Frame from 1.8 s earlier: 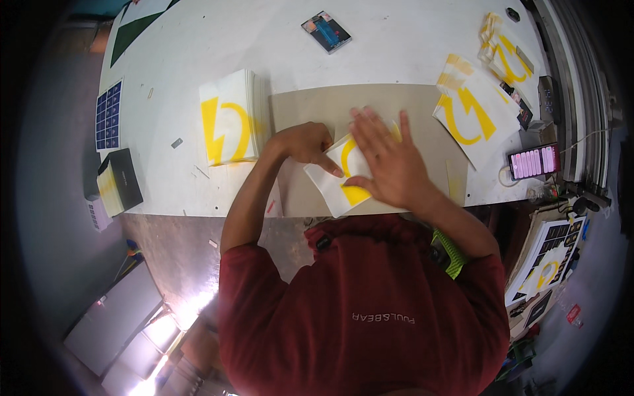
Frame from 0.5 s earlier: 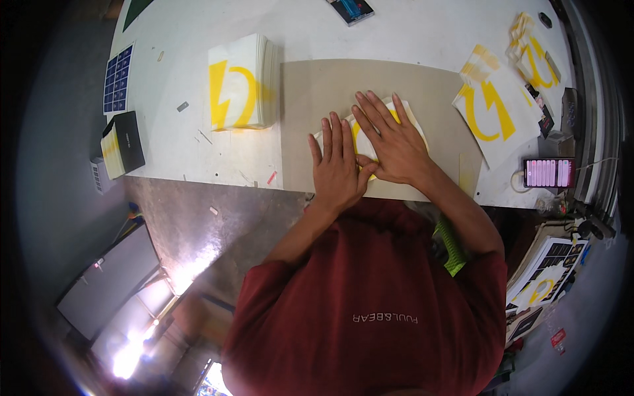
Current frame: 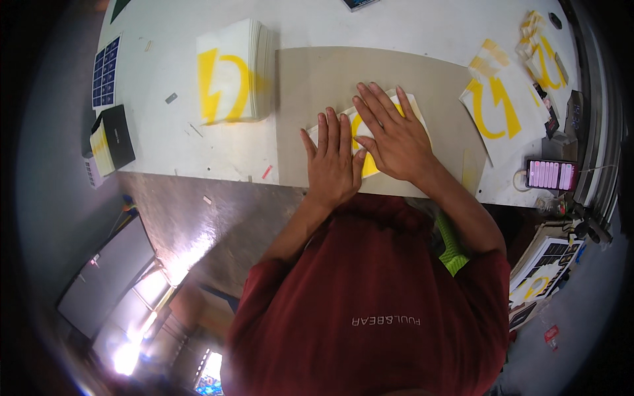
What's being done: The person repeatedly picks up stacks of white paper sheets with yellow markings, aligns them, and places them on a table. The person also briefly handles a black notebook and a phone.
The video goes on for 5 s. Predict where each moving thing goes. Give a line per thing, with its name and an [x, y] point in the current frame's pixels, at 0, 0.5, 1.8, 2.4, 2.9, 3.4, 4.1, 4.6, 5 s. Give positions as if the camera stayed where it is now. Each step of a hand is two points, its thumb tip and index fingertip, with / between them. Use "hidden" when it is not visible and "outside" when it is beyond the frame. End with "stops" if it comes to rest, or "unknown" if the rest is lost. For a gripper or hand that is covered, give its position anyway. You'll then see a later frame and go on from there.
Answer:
stack of white sheets with yellow logo: [366, 137] [367, 142] [373, 146] [374, 145] [374, 145] [369, 145] [394, 165] [399, 178] [405, 190]
left hand: [361, 153]/[341, 119] [360, 146]/[340, 109] [395, 83]/[380, 51] [386, 73]/[372, 51] [374, 43]/[364, 38] [354, 111]/[336, 91] [360, 161]/[358, 155] [367, 203]/[354, 140] [382, 194]/[360, 107]
right hand: [361, 141]/[357, 103] [361, 135]/[357, 97] [359, 188]/[366, 147] [488, 172]/[510, 173] [520, 175]/[539, 178] [485, 185]/[500, 182] [406, 188]/[405, 176] [399, 209]/[404, 180] [407, 193]/[434, 136]

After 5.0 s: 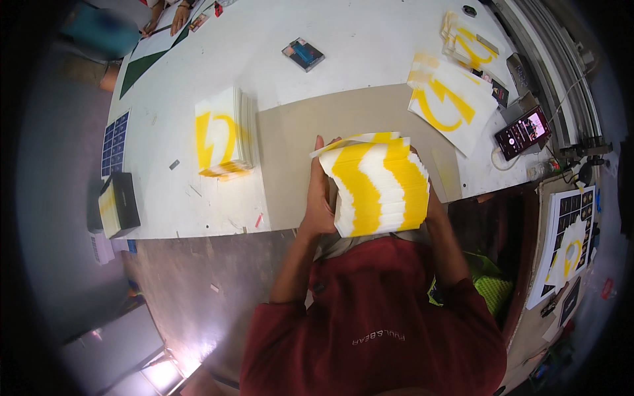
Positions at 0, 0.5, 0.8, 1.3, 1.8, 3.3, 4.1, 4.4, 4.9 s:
stack of white sheets with yellow logo: [376, 186] [376, 176] [376, 165] [386, 174] [381, 183] [400, 169] [393, 183] [390, 169] [215, 222]
left hand: [357, 197]/[324, 136] [369, 193]/[334, 134] [369, 182]/[338, 133] [378, 194]/[347, 150] [361, 181]/[339, 143] [381, 196]/[337, 143] [351, 188]/[338, 151] [348, 194]/[339, 175] [218, 229]/[206, 209]
right hand: [383, 193]/[390, 138] [387, 174]/[399, 126] [386, 180]/[392, 124] [404, 158]/[394, 143] [402, 156]/[392, 134] [409, 195]/[418, 172] [408, 178]/[408, 157] [414, 162]/[409, 155] [325, 204]/[317, 163]

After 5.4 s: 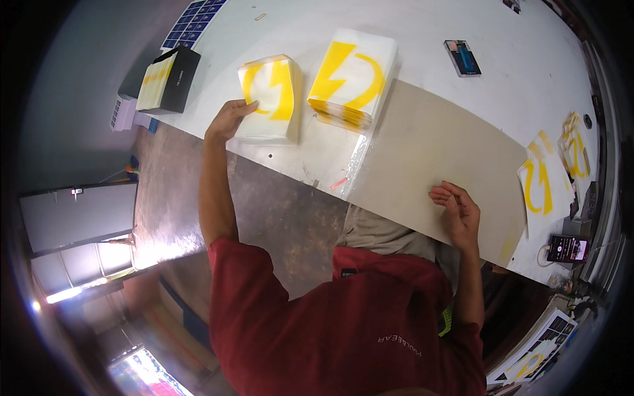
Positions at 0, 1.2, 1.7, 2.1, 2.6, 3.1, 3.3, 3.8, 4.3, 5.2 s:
thick stack of white sheets with yellow logo: [353, 76] [351, 78] [356, 77] [379, 89] [461, 166] [463, 175] [462, 175] [465, 178] [465, 175] [487, 193]
thin bundle of white sheets with yellow logo: hidden hidden hidden hidden [355, 95] [360, 96] [358, 93] [460, 162] hidden hidden
left hand: [257, 103]/[263, 107] [351, 59]/[318, 73] [351, 53]/[345, 70] [372, 83]/[363, 86] [434, 146]/[408, 144] [356, 97]/[326, 89] [353, 90]/[334, 85] [452, 157]/[446, 146] [457, 172]/[441, 137] [478, 194]/[484, 130]
right hand: [447, 197]/[442, 181] [371, 76]/[373, 89] [370, 76]/[373, 89] [394, 105]/[393, 113] [467, 189]/[466, 181] [469, 198]/[469, 189] [468, 199]/[468, 188] [466, 199]/[465, 187] [478, 198]/[466, 188] [480, 215]/[493, 189]

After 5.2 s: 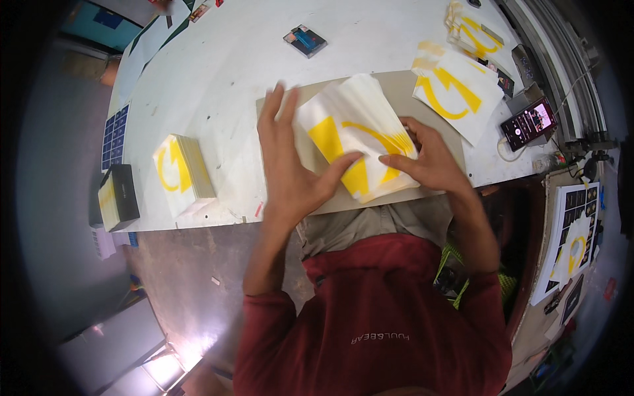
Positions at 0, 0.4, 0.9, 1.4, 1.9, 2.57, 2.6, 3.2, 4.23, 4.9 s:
thick stack of white sheets with yellow logo: [359, 139] [382, 153] [364, 124] [374, 132] [371, 172] [371, 163] [370, 163] [375, 153] [377, 159] [369, 136]
left hand: [349, 146]/[305, 93] [361, 171]/[359, 138] [351, 145]/[348, 129] [371, 190]/[327, 122] [346, 191]/[322, 136] [355, 194]/[328, 142] [359, 193]/[328, 141] [363, 185]/[332, 117] [347, 148]/[354, 130] [343, 152]/[339, 120]
right hand: [386, 160]/[388, 128] [406, 161]/[385, 115] [378, 148]/[390, 98] [378, 175]/[396, 110] [397, 168]/[408, 118] [384, 171]/[393, 122] [382, 175]/[395, 122] [387, 170]/[394, 122] [388, 155]/[393, 121] [410, 177]/[418, 118]

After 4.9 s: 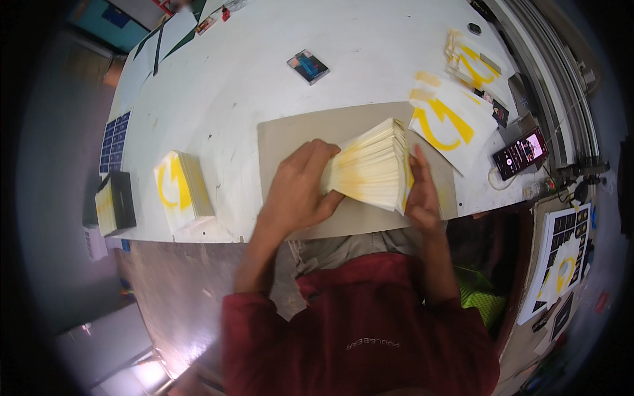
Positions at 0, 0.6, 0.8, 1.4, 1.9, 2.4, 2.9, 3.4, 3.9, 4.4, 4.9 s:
thick stack of white sheets with yellow logo: [365, 168] [351, 164] [349, 162] [352, 171] [375, 182] [369, 169] [367, 187] [368, 186] [367, 185] [366, 181] [366, 176]
left hand: [339, 185]/[337, 154] [340, 195]/[337, 122] [342, 194]/[337, 122] [338, 185]/[339, 153] [354, 191]/[346, 170] [346, 189]/[337, 165] [350, 197]/[346, 176] [330, 179]/[353, 176] [328, 174]/[351, 170] [349, 195]/[345, 171] [351, 194]/[336, 152]
right hand: [402, 207]/[412, 150] [345, 217]/[364, 142] [351, 207]/[367, 138] [422, 209]/[437, 183] [377, 220]/[380, 176] [387, 189]/[391, 162] [382, 184]/[393, 149] [386, 177]/[387, 152] [386, 180]/[389, 149] [379, 182]/[384, 151] [389, 188]/[397, 140]

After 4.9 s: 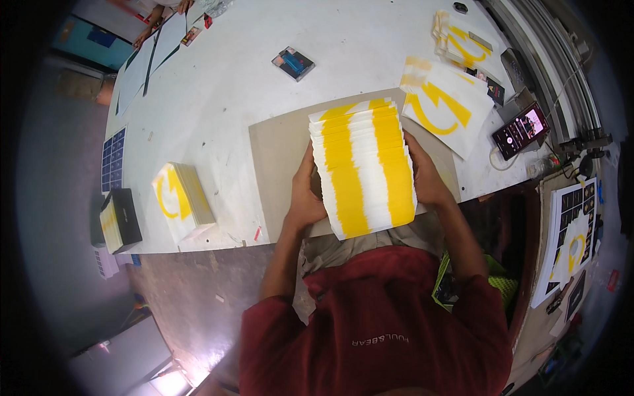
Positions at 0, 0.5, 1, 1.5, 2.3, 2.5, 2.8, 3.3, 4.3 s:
thick stack of white sheets with yellow logo: [363, 168] [359, 154] [351, 158] [354, 162] [353, 161] [354, 162] [355, 166] [353, 158] [353, 160]
left hand: [349, 188]/[330, 147] [338, 175]/[330, 165] [341, 171]/[335, 177] [334, 169]/[324, 176] [374, 174]/[341, 129] [375, 177]/[342, 133] [373, 174]/[343, 133] [366, 163]/[343, 125] [358, 203]/[346, 134]
right hand: [387, 179]/[390, 129] [387, 172]/[383, 155] [366, 176]/[380, 137] [345, 171]/[362, 126] [356, 175]/[359, 133] [357, 178]/[360, 134] [357, 180]/[360, 134] [355, 168]/[362, 127] [358, 166]/[361, 131]

